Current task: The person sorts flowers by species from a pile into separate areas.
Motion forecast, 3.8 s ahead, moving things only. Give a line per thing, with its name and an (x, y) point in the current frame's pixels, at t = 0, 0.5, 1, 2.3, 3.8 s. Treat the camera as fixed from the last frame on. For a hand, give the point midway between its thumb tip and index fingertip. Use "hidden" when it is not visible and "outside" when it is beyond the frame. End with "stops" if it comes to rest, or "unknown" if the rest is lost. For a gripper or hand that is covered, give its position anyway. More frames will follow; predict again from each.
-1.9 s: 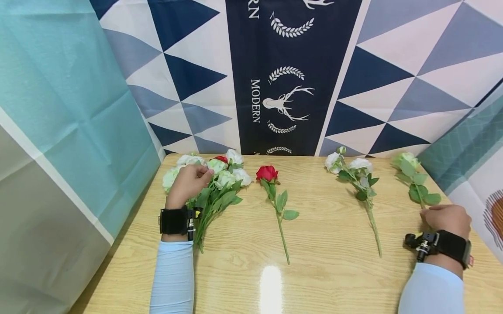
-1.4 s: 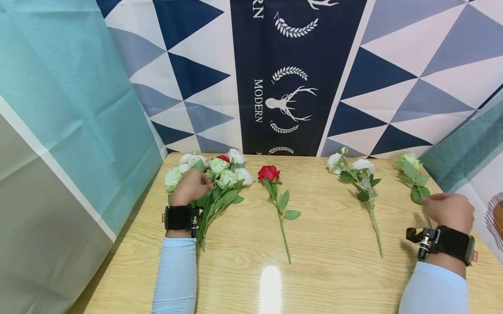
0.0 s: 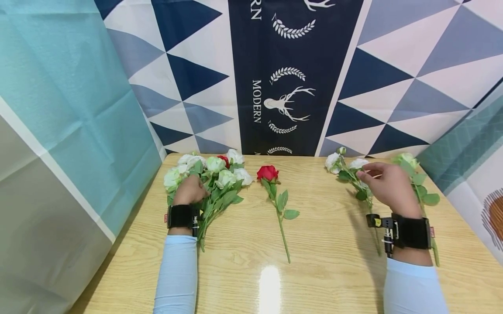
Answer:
pale green rose with bare stem: (211, 171) (203, 162) (232, 165) (259, 175) (274, 159)
left hand: (211, 194) (214, 176) (241, 167) (272, 170) (266, 174)
right hand: (366, 170) (356, 170) (325, 176) (268, 214) (285, 196)

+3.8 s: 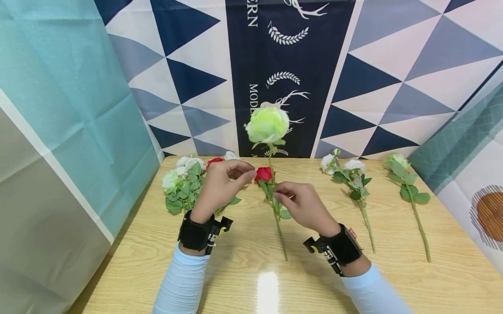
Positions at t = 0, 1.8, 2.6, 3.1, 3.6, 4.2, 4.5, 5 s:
pale green rose with bare stem: (270, 159) hidden (395, 200) stops
pale green rose with leaves: (217, 196) (217, 196) (217, 196) (217, 196) (217, 195) (216, 193) (214, 186) (212, 173)
left hand: (263, 173) (226, 166) (227, 178) (217, 193) (216, 199) (213, 198) (212, 190) (222, 171)

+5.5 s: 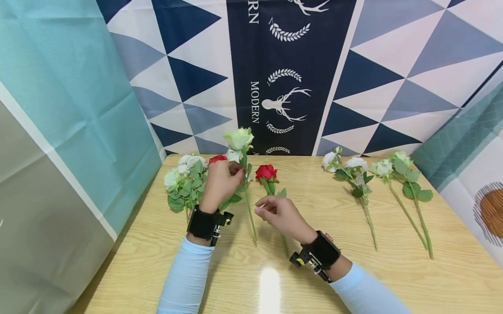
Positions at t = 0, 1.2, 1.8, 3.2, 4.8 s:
pale green rose with leaves: (245, 174) (260, 184) (262, 183) (329, 131) (395, 179)
left hand: (254, 171) (258, 192) (259, 191) (238, 165) (228, 165)
right hand: (264, 209) (264, 213) (265, 213) (345, 163) (421, 203)

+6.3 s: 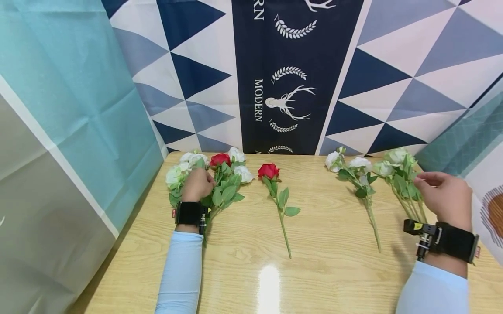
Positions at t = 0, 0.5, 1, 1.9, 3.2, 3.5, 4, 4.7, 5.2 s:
red rose: (217, 176) (216, 177) (216, 177) (215, 156) (269, 168) (266, 170) (269, 177) (269, 193) (266, 178)
left hand: (221, 187) (215, 190) (214, 189) (222, 165) (274, 180) (275, 171) (275, 188) (270, 203) (267, 188)
right hand: (425, 178) (396, 168) (347, 175) (326, 181) (276, 208) (275, 211) (275, 214) (272, 213) (271, 218)

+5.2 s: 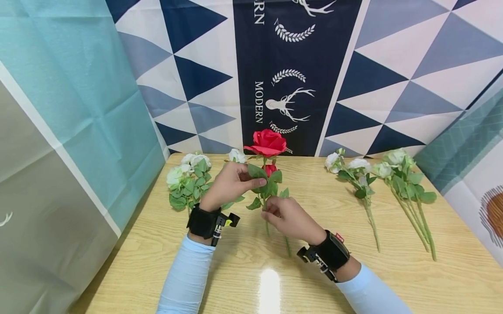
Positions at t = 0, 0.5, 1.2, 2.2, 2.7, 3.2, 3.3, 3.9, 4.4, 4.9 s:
red rose: (266, 177) (274, 181) (279, 192) (276, 204) (276, 205) (276, 206) (276, 206) (279, 183) stops
red rose: (275, 188) (275, 188) (275, 188) (265, 198) (265, 199) (266, 205) stops
white rose: (232, 190) (232, 190) (232, 190) (226, 192) (226, 191) (225, 189) (223, 187) (211, 170) (224, 157) (262, 169)
left hand: (267, 186) (274, 178) (235, 193) (226, 195) (229, 201) (226, 200) (226, 198) (215, 183) (232, 171) (273, 181)
right hand: (271, 216) (277, 213) (290, 218) (288, 229) (286, 233) (286, 228) (287, 227) (295, 216) (282, 194) (270, 200)

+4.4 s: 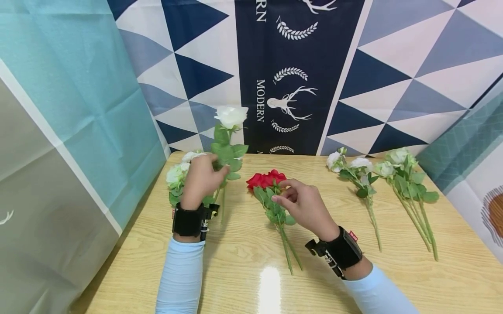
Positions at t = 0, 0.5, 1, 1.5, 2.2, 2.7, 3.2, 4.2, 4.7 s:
white rose: (226, 157) (264, 169) (266, 174) (269, 192) (259, 178) (265, 171) (310, 140) (352, 177) (353, 178)
left hand: (233, 170) (275, 181) (275, 178) (269, 200) (265, 185) (263, 173) (232, 163) (220, 167) (219, 173)
right hand: (283, 194) (272, 200) (271, 206) (266, 206) (265, 212) (273, 203) (320, 171) (365, 198) (365, 197)

